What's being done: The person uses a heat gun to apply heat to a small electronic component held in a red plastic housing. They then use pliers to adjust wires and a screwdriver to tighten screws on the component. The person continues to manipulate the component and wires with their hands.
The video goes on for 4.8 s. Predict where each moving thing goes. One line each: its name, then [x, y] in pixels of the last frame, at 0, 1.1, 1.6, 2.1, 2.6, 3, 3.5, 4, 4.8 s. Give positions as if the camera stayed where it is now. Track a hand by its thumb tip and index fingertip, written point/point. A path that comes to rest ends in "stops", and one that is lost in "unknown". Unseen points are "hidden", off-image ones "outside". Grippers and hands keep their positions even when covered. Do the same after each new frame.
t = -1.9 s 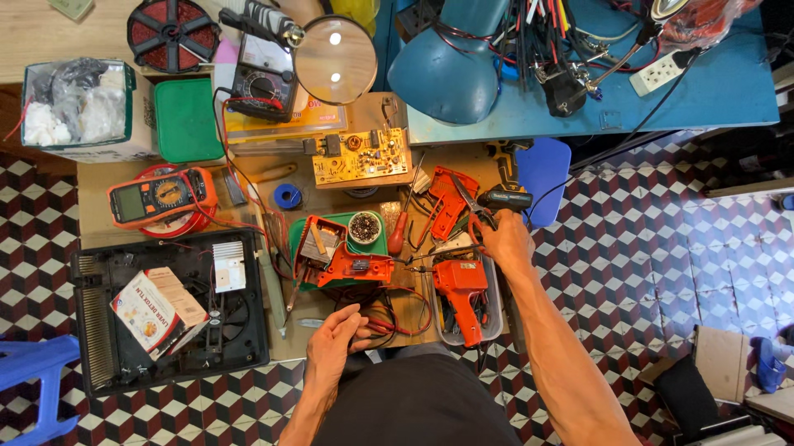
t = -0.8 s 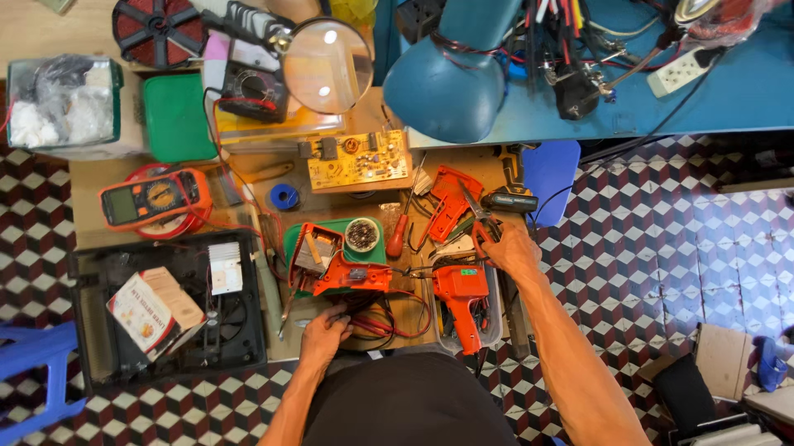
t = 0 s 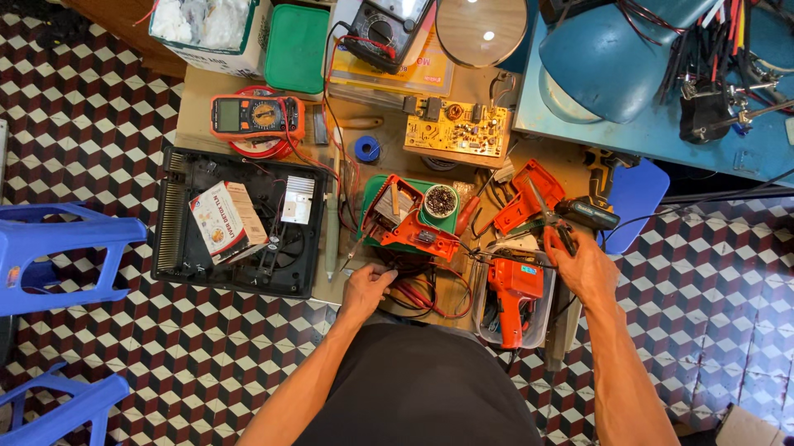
orange-handled scissors: [551, 219] [524, 217] stops
left hand: [394, 273]/[390, 276] [396, 279]/[394, 274] [390, 283]/[389, 272] [380, 275]/[380, 266] [408, 250]/[410, 242] [408, 243]/[408, 233] [397, 251]/[396, 244] [404, 242]/[411, 246] [407, 239]/[412, 248]
right hand: [554, 250]/[570, 235] [522, 240]/[526, 234] [440, 265]/[441, 259] [455, 250]/[465, 235] [464, 253]/[467, 243] [461, 250]/[461, 242] [447, 252]/[451, 244] stops

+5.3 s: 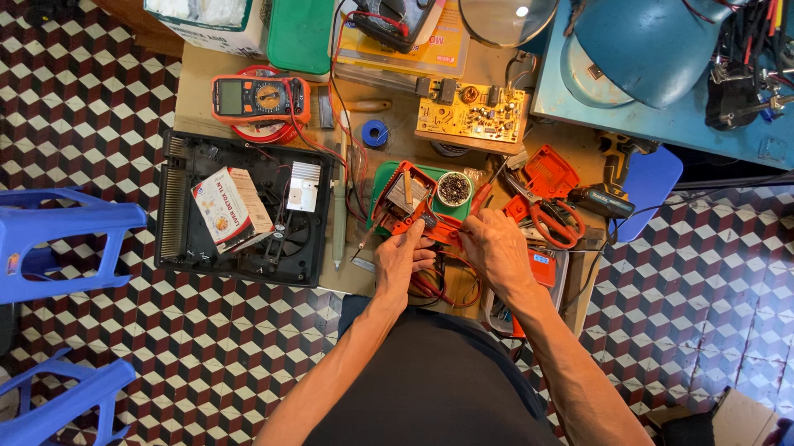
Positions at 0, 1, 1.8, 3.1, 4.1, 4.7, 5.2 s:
black power cord: [653, 207] [725, 221] [695, 210] [696, 214] [679, 213] stops
left hand: [416, 225]/[422, 236] [428, 219]/[431, 230] [429, 227]/[438, 236] [431, 226]/[439, 233] [448, 228]/[447, 235] [446, 226]/[446, 237] [436, 217]/[426, 228]
right hand: [461, 236]/[465, 229] [470, 239]/[471, 233] [471, 233]/[473, 223] [507, 251]/[514, 235] [500, 245]/[496, 237] stops

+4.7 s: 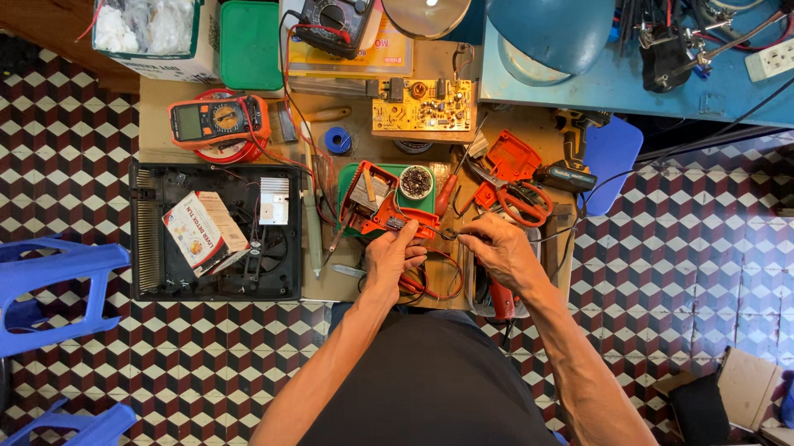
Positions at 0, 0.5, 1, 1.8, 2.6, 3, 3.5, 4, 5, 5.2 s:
left hand: [413, 224]/[417, 235] [401, 217]/[397, 229] [400, 217]/[394, 231] [400, 217]/[396, 232] [395, 219]/[400, 232] [394, 219]/[401, 232] [394, 218]/[402, 232] [390, 228]/[399, 239] [420, 222]/[429, 230] [415, 221]/[425, 228]
right hand: [464, 240]/[462, 234] [464, 238]/[464, 230] [459, 232]/[462, 230] [460, 230]/[463, 231] [459, 226]/[462, 227] [451, 229]/[456, 227] [441, 223]/[447, 223] [450, 233]/[455, 233] [453, 239]/[460, 221] [454, 244]/[458, 237]

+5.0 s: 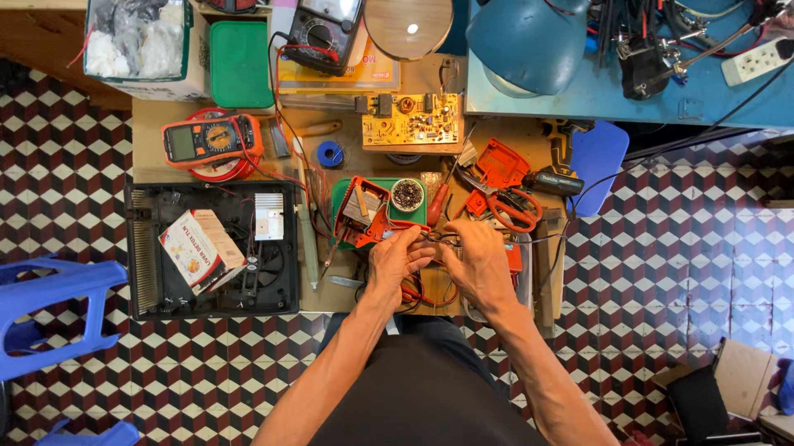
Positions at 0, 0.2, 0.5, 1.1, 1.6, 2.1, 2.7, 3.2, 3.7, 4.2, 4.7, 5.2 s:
open red soldering gun housing: [373, 222] [367, 222] [364, 222] [357, 204] [357, 199] stops
black power cord: [608, 177] [602, 174] [599, 174] [600, 169] [599, 163] [596, 158] stops
left hand: [413, 228]/[422, 235] [409, 227]/[418, 233] [410, 226]/[422, 235] [403, 229]/[412, 219] [407, 226]/[414, 219] [408, 214]/[414, 209] [430, 235]/[428, 203] [427, 224]/[418, 215] [421, 227]/[415, 216] [415, 223]/[417, 210] [416, 227]/[414, 214] [423, 227]/[414, 219]
right hand: [446, 243]/[452, 225] [448, 248]/[452, 241] [425, 236]/[425, 234] [426, 232]/[422, 230] [421, 227]/[419, 220] [429, 222]/[412, 231] [438, 216]/[430, 220] stops

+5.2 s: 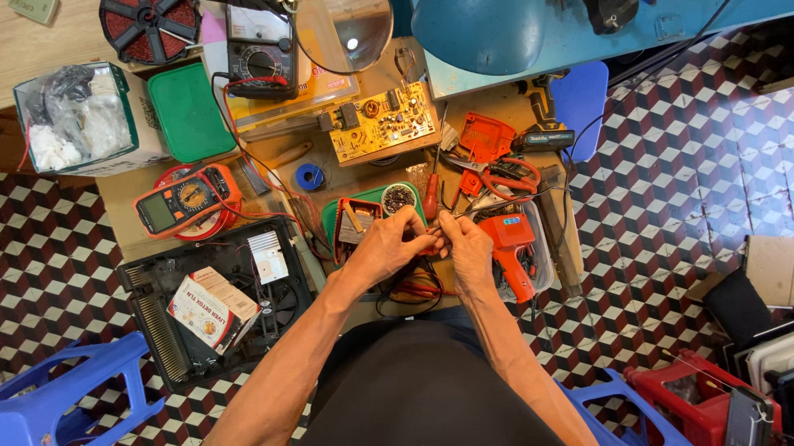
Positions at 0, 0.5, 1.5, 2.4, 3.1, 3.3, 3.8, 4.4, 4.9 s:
open red soldering gun housing: [360, 224] [358, 223] [356, 221] [354, 220] [354, 220] [354, 223] [374, 242] stops
black power cord: [594, 119] [594, 116] [594, 115] [598, 118] [605, 120] [601, 121] [600, 132] [608, 142] [620, 137]
left hand: [432, 237]/[421, 231] [429, 239]/[430, 226] [426, 238]/[422, 219] [407, 240]/[412, 228] [409, 241]/[410, 231] [406, 238]/[410, 224] [401, 268]/[407, 270] [421, 249]/[425, 248] [421, 248]/[423, 248]
right hand: [446, 214]/[439, 228] [453, 216]/[444, 226] [461, 213]/[450, 224] [443, 225]/[432, 236] [421, 238]/[419, 241] [421, 238]/[419, 243] [424, 241]/[426, 247] [436, 250]/[432, 257] [449, 247]/[446, 238]

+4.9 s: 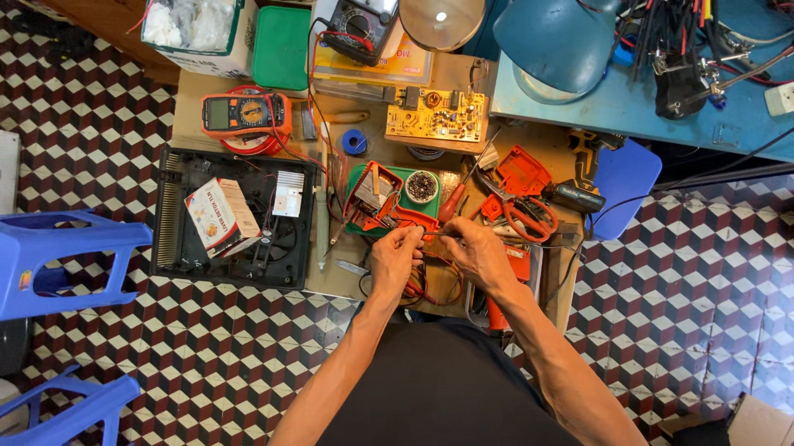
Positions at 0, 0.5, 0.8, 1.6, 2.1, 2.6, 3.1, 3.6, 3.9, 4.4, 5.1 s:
black power cord: [635, 199] [643, 204] [662, 209] [634, 198] [623, 200] [616, 195] [613, 195] [612, 194] [610, 193] stops
left hand: [419, 230]/[421, 234] [416, 230]/[418, 235] [422, 231]/[424, 235] [416, 231]/[421, 237] [384, 234]/[387, 240] [389, 229]/[392, 238] [389, 229]/[393, 235] [391, 229]/[394, 237] [392, 230]/[398, 238] [419, 243]/[411, 246] [415, 240]/[414, 243]
right hand: [444, 237]/[445, 229] [655, 245]/[644, 237] [694, 305]/[677, 297] [422, 245]/[427, 224] [425, 235]/[428, 223] [430, 227]/[433, 224] [434, 227]/[435, 225] [432, 224]/[431, 225] stops

